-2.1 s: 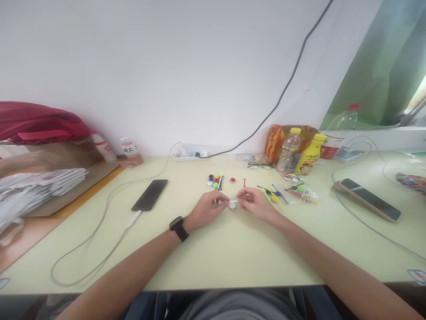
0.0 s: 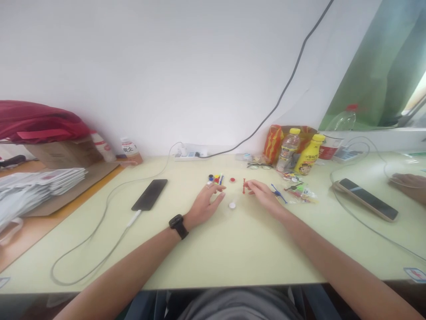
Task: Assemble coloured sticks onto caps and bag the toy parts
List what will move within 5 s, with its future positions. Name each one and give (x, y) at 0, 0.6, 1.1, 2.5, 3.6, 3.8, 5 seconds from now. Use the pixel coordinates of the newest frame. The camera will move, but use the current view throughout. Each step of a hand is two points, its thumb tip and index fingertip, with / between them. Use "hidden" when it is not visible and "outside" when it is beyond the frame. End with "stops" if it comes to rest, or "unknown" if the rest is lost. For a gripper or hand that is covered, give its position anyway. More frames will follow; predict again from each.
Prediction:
white plastic stick: (232, 204) (232, 204) (232, 204) (232, 204) (232, 204) (232, 205) (263, 199)
white round cap: (232, 205) (232, 205) (232, 205) (232, 205) (232, 205) (232, 206) (263, 200)
red plastic stick: (244, 186) (242, 183) (245, 179) (241, 183) (235, 190) (229, 194) (222, 196)
red round cap: (232, 180) (232, 180) (232, 180) (232, 179) (227, 192) (221, 196) (226, 199)
right hand: (248, 183)/(243, 187) (244, 192)/(239, 193) (250, 185)/(244, 183) (245, 193)/(238, 185) (242, 190)/(240, 197) (237, 199)/(232, 199) (259, 179)/(273, 194)

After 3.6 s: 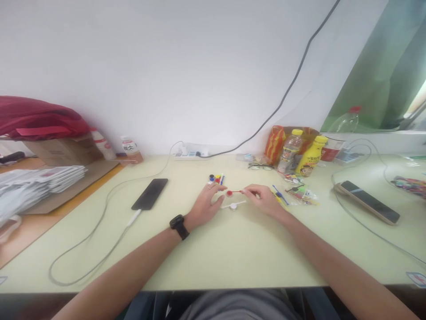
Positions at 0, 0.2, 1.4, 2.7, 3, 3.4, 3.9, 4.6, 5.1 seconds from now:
white plastic stick: (233, 204) (234, 205) (265, 200) stops
white round cap: (234, 206) (234, 206) (265, 201) hidden hidden hidden hidden (264, 201) (264, 201)
red plastic stick: (237, 191) (230, 195) (224, 196) (232, 203) stops
red round cap: (229, 193) (223, 197) (228, 200) (233, 205) stops
left hand: (224, 196)/(228, 190) (221, 196)/(227, 191) (226, 201)/(230, 198) (229, 205)/(236, 207) (228, 205)/(237, 206) (227, 208)/(235, 210) (227, 200)/(231, 195) (221, 191)/(226, 189) (222, 193)/(226, 190)
right hand: (243, 191)/(241, 197) (238, 200)/(234, 200) (261, 180)/(275, 196) (236, 201)/(235, 207) (237, 202)/(234, 205) (238, 204)/(234, 207) (238, 200)/(237, 197) (263, 177)/(267, 187) (265, 186)/(267, 187)

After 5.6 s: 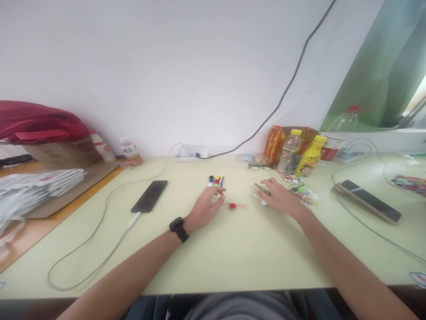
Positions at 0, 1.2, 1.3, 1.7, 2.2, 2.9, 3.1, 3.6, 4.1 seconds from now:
white plastic stick: (264, 201) hidden hidden hidden hidden (225, 241) (225, 239) (228, 233) (233, 217)
white round cap: (264, 203) hidden hidden hidden hidden hidden hidden (234, 233) (235, 217)
blue stick with cap: hidden hidden hidden hidden (254, 234) (229, 228) (231, 227) hidden hidden
black stick with cap: (264, 190) (263, 191) (263, 192) (262, 199) (242, 244) (219, 238) (220, 236) (223, 230) hidden
left hand: (223, 197)/(226, 192) (225, 198)/(228, 192) (225, 198)/(228, 192) (224, 196)/(227, 191) (221, 191)/(226, 190) (217, 188)/(225, 190) (218, 188)/(226, 190) (220, 189)/(227, 192) (234, 208)/(236, 199)
right hand: (260, 190)/(261, 186) (261, 191)/(260, 185) (260, 194)/(260, 185) (267, 204)/(260, 197) (251, 250)/(237, 239) (222, 245)/(213, 234) (224, 243)/(214, 232) (225, 238)/(218, 227) (230, 221)/(226, 203)

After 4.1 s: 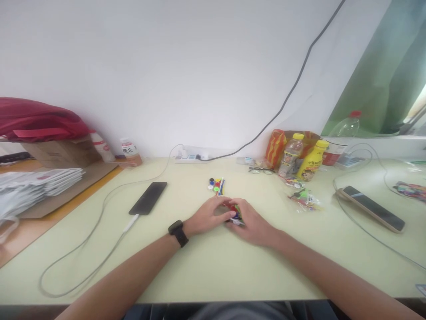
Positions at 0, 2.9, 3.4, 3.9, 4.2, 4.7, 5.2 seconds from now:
yellow stick with cap: (240, 216) (251, 219) stops
clear plastic bag: hidden (250, 171) (257, 178) (259, 170) (237, 166) (230, 182) (232, 196)
right hand: (231, 226)/(228, 207) (238, 181)/(237, 171) (251, 190)/(245, 180) (268, 182)/(262, 173) (268, 186)/(257, 177) (245, 204)/(243, 186) (247, 205)/(243, 189)

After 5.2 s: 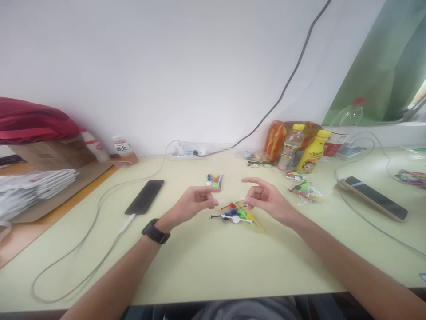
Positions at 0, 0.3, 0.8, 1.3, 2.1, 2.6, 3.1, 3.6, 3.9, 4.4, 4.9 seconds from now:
red plastic stick: (231, 204) (231, 204) (231, 204) (231, 204) (231, 204) (231, 204) (231, 204) (229, 204) (238, 183) (240, 156) (232, 171)
red round cap: (232, 205) (232, 205) (232, 205) (232, 205) (232, 205) (232, 205) (232, 205) (232, 205) (236, 184) (242, 154) (231, 173)
clear plastic bag: (229, 192) (222, 187) (229, 184) (225, 169) (225, 164) (225, 180) (222, 171) (214, 167) (214, 168) (225, 171) (227, 174)
left hand: (219, 203)/(223, 192) (220, 196)/(227, 190) (230, 185)/(235, 184) (230, 173)/(236, 174) (216, 159)/(243, 164) (230, 172)/(250, 178) (211, 171)/(227, 170) (202, 159)/(221, 171) (203, 161)/(221, 172) (214, 164)/(231, 175) (220, 165)/(238, 173)
right hand: (245, 201)/(241, 184) (242, 212)/(235, 191) (231, 167)/(222, 156) (236, 157)/(236, 155) (232, 146)/(234, 153) (237, 170)/(222, 177) (241, 163)/(241, 166) (231, 210)/(229, 208) (235, 183)/(235, 185) (244, 153)/(245, 152) (242, 162)/(241, 161)

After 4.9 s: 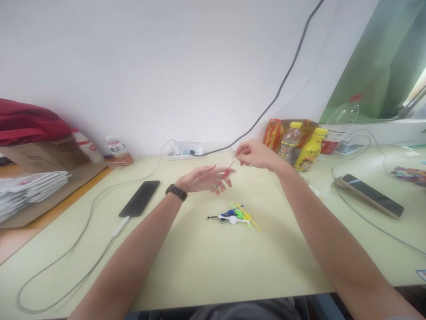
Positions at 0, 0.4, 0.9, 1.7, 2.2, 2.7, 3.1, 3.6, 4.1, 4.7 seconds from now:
red plastic stick: (228, 171) (215, 187) (214, 187) (213, 187) (212, 187) (212, 186) (212, 187) (212, 187) (215, 189) (218, 188)
red round cap: (227, 172) (215, 187) (215, 186) (214, 187) (213, 186) (213, 186) (213, 186) (213, 186) (217, 188) (219, 188)
yellow stick with cap: (246, 217) (246, 217) (247, 216) (247, 179) (243, 174) (240, 173) (243, 170) (249, 160) (236, 165) (228, 177)
right hand: (238, 161)/(237, 160) (247, 166)/(246, 167) (242, 213)/(244, 209) (248, 174)/(253, 173) (243, 172)/(246, 170) (240, 177)/(240, 173) (246, 180)/(240, 172) (252, 159)/(254, 161) (240, 161)/(241, 161) (238, 162)/(237, 161)

